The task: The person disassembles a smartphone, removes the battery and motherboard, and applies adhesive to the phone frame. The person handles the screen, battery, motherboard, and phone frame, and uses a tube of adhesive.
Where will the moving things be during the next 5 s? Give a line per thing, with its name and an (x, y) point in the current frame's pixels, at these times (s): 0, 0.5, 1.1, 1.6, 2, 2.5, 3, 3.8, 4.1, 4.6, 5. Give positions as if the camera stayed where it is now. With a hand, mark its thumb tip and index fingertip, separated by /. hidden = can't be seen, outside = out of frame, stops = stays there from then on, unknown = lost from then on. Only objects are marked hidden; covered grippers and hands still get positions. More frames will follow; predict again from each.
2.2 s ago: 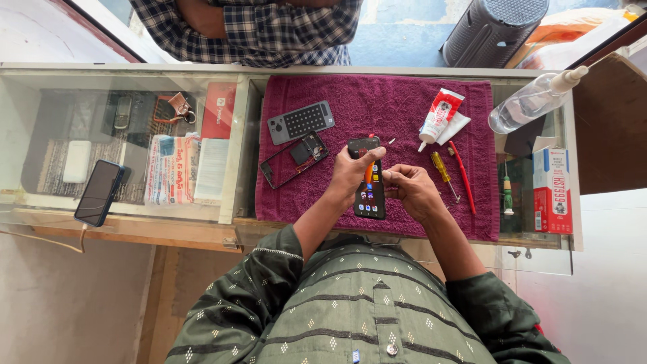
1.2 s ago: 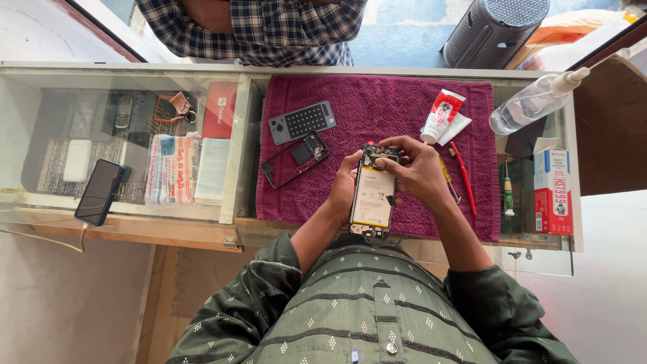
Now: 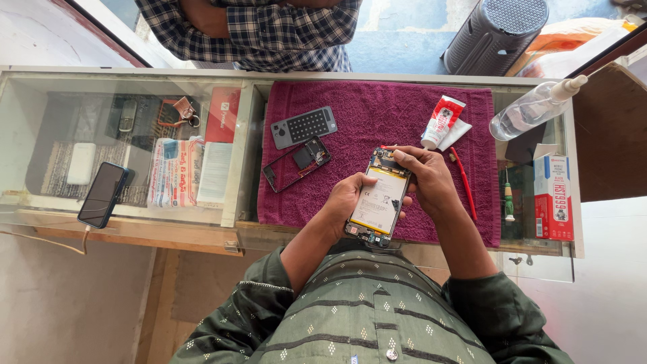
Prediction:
opened smartphone (frame with screen): (379, 197) (385, 199) (385, 198) (384, 198) (383, 199) (375, 176) (376, 188) (378, 212) stops
white phone battery with yellow edges: (378, 202) (384, 207) (384, 206) (383, 206) (382, 207) (377, 180) hidden hidden hidden hidden hidden
small phone motherboard: (388, 162) (399, 161) (396, 161) (400, 161) (397, 162) (370, 144) hidden hidden hidden hidden hidden
left hand: (370, 180)/(398, 181) (377, 183)/(384, 184) (382, 184)/(390, 186) (382, 184)/(390, 188) (380, 186)/(387, 190) (350, 154)/(383, 154) (375, 158)/(362, 139) (391, 179)/(379, 188) (394, 179)/(381, 187) (403, 175)/(388, 186) (397, 173)/(385, 186)
right hand: (399, 154)/(390, 152) (386, 166)/(390, 157) (393, 156)/(389, 156) (386, 168)/(390, 156) (382, 169)/(386, 160) (363, 204)/(394, 161) (372, 213)/(383, 177) (392, 212)/(373, 198) (394, 200)/(367, 190) (404, 198)/(368, 196) (395, 201)/(369, 188)

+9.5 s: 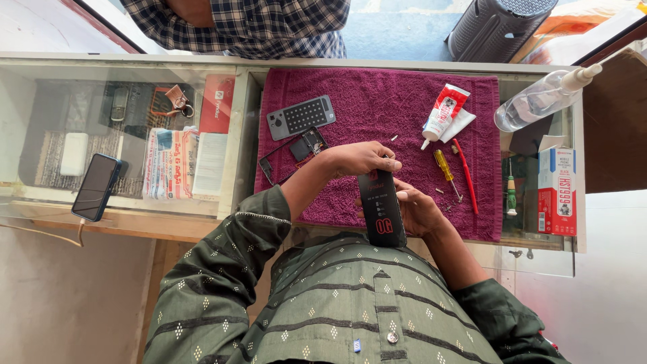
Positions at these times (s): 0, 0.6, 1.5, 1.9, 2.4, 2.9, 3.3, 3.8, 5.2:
opened smartphone (frame with screen): (381, 203) (382, 200) (398, 185) (399, 188) (395, 184) (395, 178) (399, 177) (398, 168) (394, 147)
left hand: (400, 165)/(389, 177) (400, 160)/(383, 171) (356, 172)/(369, 172) (366, 171)/(373, 173) unknown
right hand: (399, 192)/(370, 177) (403, 190)/(368, 179) (424, 180)/(382, 172) (426, 185)/(383, 172) (421, 183)/(383, 162) (421, 176)/(383, 158) (425, 174)/(392, 167) (422, 170)/(386, 154) (411, 147)/(392, 132)

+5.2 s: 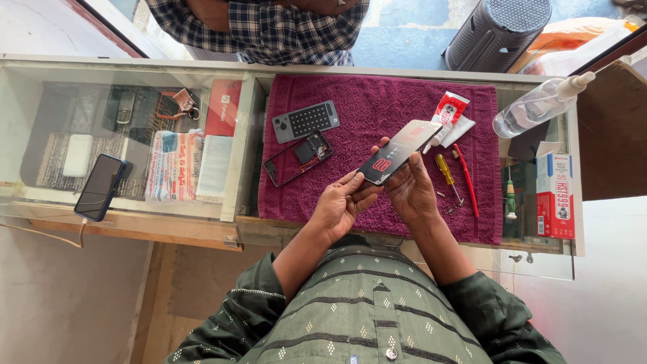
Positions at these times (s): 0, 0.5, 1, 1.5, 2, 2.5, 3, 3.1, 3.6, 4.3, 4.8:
opened smartphone (frame with screen): (399, 153) (401, 155) (404, 159) (406, 160) (387, 166) (382, 168) (370, 167) (371, 167) (371, 176) stops
white phone battery with yellow edges: hidden hidden hidden hidden hidden hidden (369, 173) (369, 173) (370, 183) stops
small phone motherboard: hidden hidden hidden hidden hidden hidden (371, 135) (373, 136) (379, 146) stops
left hand: (355, 173)/(369, 171) (368, 185)/(376, 176) (382, 199)/(385, 185) (380, 196)/(387, 186) (382, 165)/(370, 140) (377, 154)/(382, 142) (353, 146)/(386, 144) (353, 150)/(385, 147) (355, 159)/(388, 167) stops
right hand: (417, 153)/(398, 138) (423, 158)/(395, 137) (431, 159)/(394, 141) (433, 159)/(392, 144) (399, 168)/(391, 149) (381, 172)/(386, 146) (380, 166)/(382, 152) (385, 161)/(389, 152) (390, 160)/(390, 151) (389, 164)/(388, 156) (388, 166)/(392, 158)

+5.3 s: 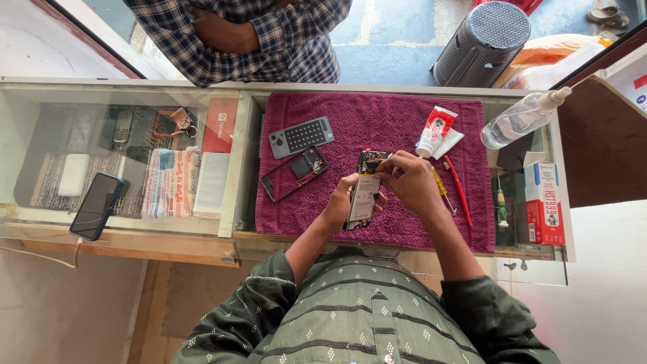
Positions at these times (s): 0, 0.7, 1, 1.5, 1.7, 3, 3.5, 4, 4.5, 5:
opened smartphone (frame with screen): (365, 190) (364, 191) (364, 191) (363, 193) (361, 194) (357, 199) (349, 199) (340, 189) (349, 181) (348, 185)
white phone battery with yellow edges: (363, 197) (363, 199) (363, 199) (362, 202) (361, 203) (356, 206) (349, 205) (340, 195) (350, 186) (348, 189)
small phone motherboard: (372, 162) (371, 161) (368, 161) (370, 162) (366, 164) (365, 171) (390, 157) (391, 182) (389, 169) (389, 169)
left hand: (353, 173)/(380, 182) (352, 173)/(379, 183) (353, 173)/(379, 184) (356, 174)/(382, 185) (356, 176)/(376, 188) (349, 182)/(371, 193) (336, 179)/(367, 182) (317, 167)/(354, 162) (328, 162)/(359, 152) (329, 168)/(356, 157)
right hand: (378, 178)/(381, 170) (372, 175)/(373, 169) (374, 177)/(376, 170) (367, 174)/(375, 172) (366, 176)/(376, 174) (359, 181)/(367, 158) (395, 151)/(402, 137) (385, 173)/(387, 165) (364, 183)/(365, 179) (360, 191)/(359, 179)

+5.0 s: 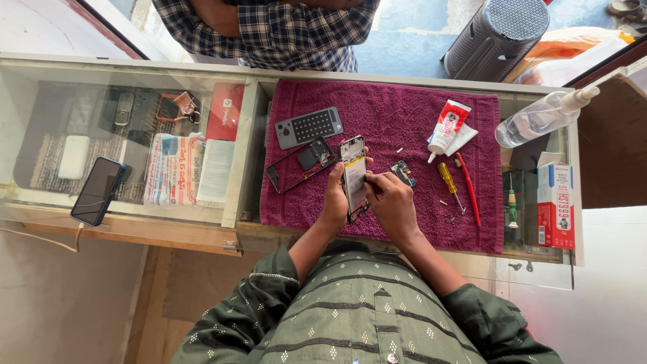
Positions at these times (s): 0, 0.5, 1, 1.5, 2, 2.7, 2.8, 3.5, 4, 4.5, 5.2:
white phone battery with yellow edges: (355, 184) (357, 186) (357, 186) (359, 185) (357, 181) (405, 187) (406, 187) (415, 182) stops
left hand: (337, 162)/(364, 150) (335, 162)/(366, 152) (336, 163)/(365, 151) (338, 162)/(365, 150) (330, 160)/(357, 149) (320, 156)/(354, 145) (324, 157)/(356, 147) (340, 158)/(358, 144) (354, 165)/(361, 146) (364, 174)/(362, 146) (345, 173)/(365, 155)
right hand: (367, 186)/(366, 174) (374, 180)/(375, 179) (373, 179)/(372, 177) (372, 177)/(374, 177) (376, 174)/(378, 178) (413, 185)/(423, 168) (413, 181)/(423, 166) (364, 208)/(373, 187) (367, 203)/(372, 189) (368, 197)/(369, 178) (367, 197)/(376, 157)

